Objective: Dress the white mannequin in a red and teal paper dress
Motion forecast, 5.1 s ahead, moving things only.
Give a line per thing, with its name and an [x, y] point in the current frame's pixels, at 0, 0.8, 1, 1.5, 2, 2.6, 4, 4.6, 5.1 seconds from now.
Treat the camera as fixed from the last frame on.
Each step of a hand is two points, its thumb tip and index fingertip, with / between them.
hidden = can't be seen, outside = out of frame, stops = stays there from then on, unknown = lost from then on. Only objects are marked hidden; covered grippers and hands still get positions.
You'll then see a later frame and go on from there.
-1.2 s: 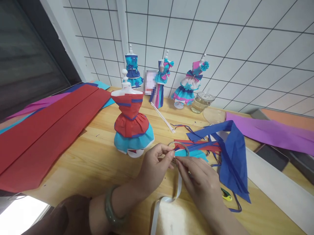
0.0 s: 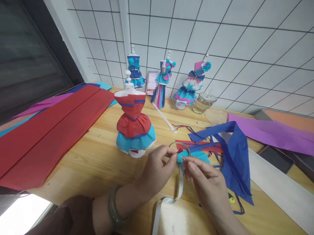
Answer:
small red and blue paper bow: [180, 151] [182, 155] [183, 155] [184, 155] [183, 154] [183, 157] [185, 163] [183, 162] [182, 162]
left hand: [177, 156]/[178, 157] [179, 158]/[181, 160] [180, 159]/[182, 160] [181, 159]/[184, 158] [181, 154]/[181, 158] [182, 156]/[179, 161] [185, 163]/[181, 172] [182, 161]/[179, 164] [182, 163]/[183, 168]
right hand: [187, 165]/[183, 160] [182, 159]/[181, 162] [184, 158]/[182, 163] [185, 158]/[183, 161] [181, 159]/[180, 160] [181, 160]/[181, 159] [184, 165]/[182, 171] [182, 164]/[180, 167] [181, 165]/[179, 161]

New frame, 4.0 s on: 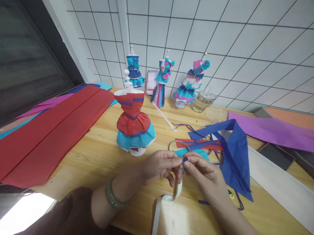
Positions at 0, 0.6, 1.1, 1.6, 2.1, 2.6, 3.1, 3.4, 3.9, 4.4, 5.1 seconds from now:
small red and blue paper bow: [184, 160] [182, 159] [181, 160] [182, 161] [183, 158] [183, 155] [181, 153] [181, 153] [181, 154] [182, 155] [181, 166]
left hand: [184, 160]/[180, 169] [181, 158]/[179, 162] [181, 160]/[182, 165] [179, 153]/[181, 163] [184, 165]/[184, 156] [182, 160]/[185, 161] [180, 158]/[179, 158] [177, 157]/[179, 157] [181, 158]/[180, 158] [184, 159]/[181, 163] [185, 168]/[180, 174]
right hand: [184, 162]/[181, 168] [181, 161]/[179, 164] [181, 162]/[178, 158] [184, 159]/[181, 158] [184, 157]/[183, 156] [182, 157]/[182, 156] [183, 159]/[180, 152] [180, 158]/[180, 159] [181, 156]/[181, 160] [181, 161]/[179, 156] [181, 168]/[178, 166]

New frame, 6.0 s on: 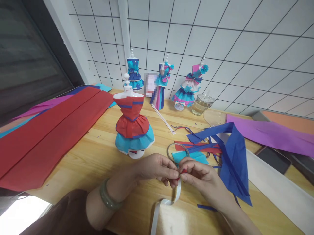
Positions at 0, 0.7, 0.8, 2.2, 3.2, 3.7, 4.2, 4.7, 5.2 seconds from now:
small red and blue paper bow: [182, 172] [185, 159] [185, 159] [181, 158] stops
left hand: [183, 176]/[178, 181] [180, 165]/[183, 165] [180, 165]/[183, 166] [176, 160]/[182, 160] [178, 161]/[179, 158] [180, 163]/[181, 161] [180, 160]/[179, 162] [178, 160]/[179, 161] [177, 160]/[179, 162]
right hand: [180, 174]/[181, 176] [181, 160]/[182, 163] [182, 160]/[182, 163] [181, 161]/[179, 164] [179, 163]/[178, 162] [179, 160]/[179, 165] [179, 162]/[180, 169] [178, 162]/[178, 165] [178, 162]/[177, 165]

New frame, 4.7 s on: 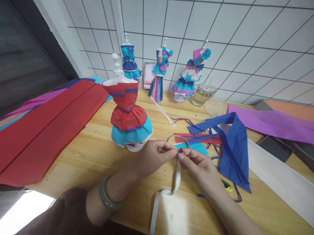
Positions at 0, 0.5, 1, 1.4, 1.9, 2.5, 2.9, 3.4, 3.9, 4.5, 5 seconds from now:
left hand: [178, 152]/[179, 153] [176, 151]/[178, 153] [177, 152]/[179, 151] [177, 152]/[179, 151] [178, 151]/[179, 141] [174, 152]/[179, 154] [171, 150]/[176, 152] [171, 149]/[175, 149] [176, 153]/[179, 153] [178, 153]/[179, 151] [175, 150]/[174, 150]
right hand: [178, 154]/[177, 157] [177, 154]/[177, 157] [179, 154]/[178, 156] [178, 154]/[177, 155] [181, 150]/[182, 158] [182, 150]/[181, 158] [181, 151]/[177, 159] [181, 151]/[179, 142] [179, 154]/[177, 153] [180, 151]/[178, 152] [186, 147]/[177, 146]

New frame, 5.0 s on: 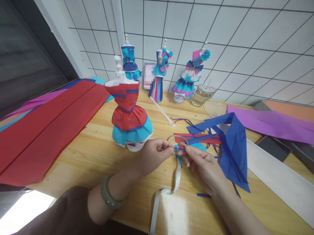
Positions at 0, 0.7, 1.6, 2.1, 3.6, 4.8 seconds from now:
left hand: [175, 150]/[174, 149] [179, 156]/[179, 146] [179, 153]/[177, 150] [177, 154]/[180, 154] [180, 155]/[179, 154] [181, 152]/[179, 155]
right hand: [185, 146]/[177, 146] [184, 150]/[182, 147] [182, 149]/[177, 151] [183, 153]/[177, 152] [184, 148]/[182, 151] [183, 155]/[175, 153]

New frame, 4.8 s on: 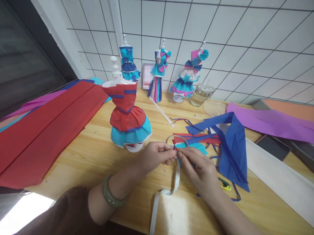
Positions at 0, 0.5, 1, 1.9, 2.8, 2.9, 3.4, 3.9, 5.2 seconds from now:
left hand: [180, 152]/[179, 156] [177, 151]/[176, 153] [179, 154]/[178, 159] [176, 159]/[174, 163] [178, 156]/[177, 160] [179, 156]/[176, 161] [176, 160]/[175, 163] [176, 150]/[176, 155] [178, 156]/[178, 162]
right hand: [182, 156]/[174, 153] [186, 152]/[182, 154] [182, 155]/[177, 153] [182, 155]/[179, 151] [181, 157]/[177, 154] [181, 157]/[177, 155] [182, 156]/[177, 153] [182, 156]/[178, 153] [181, 153]/[180, 159]

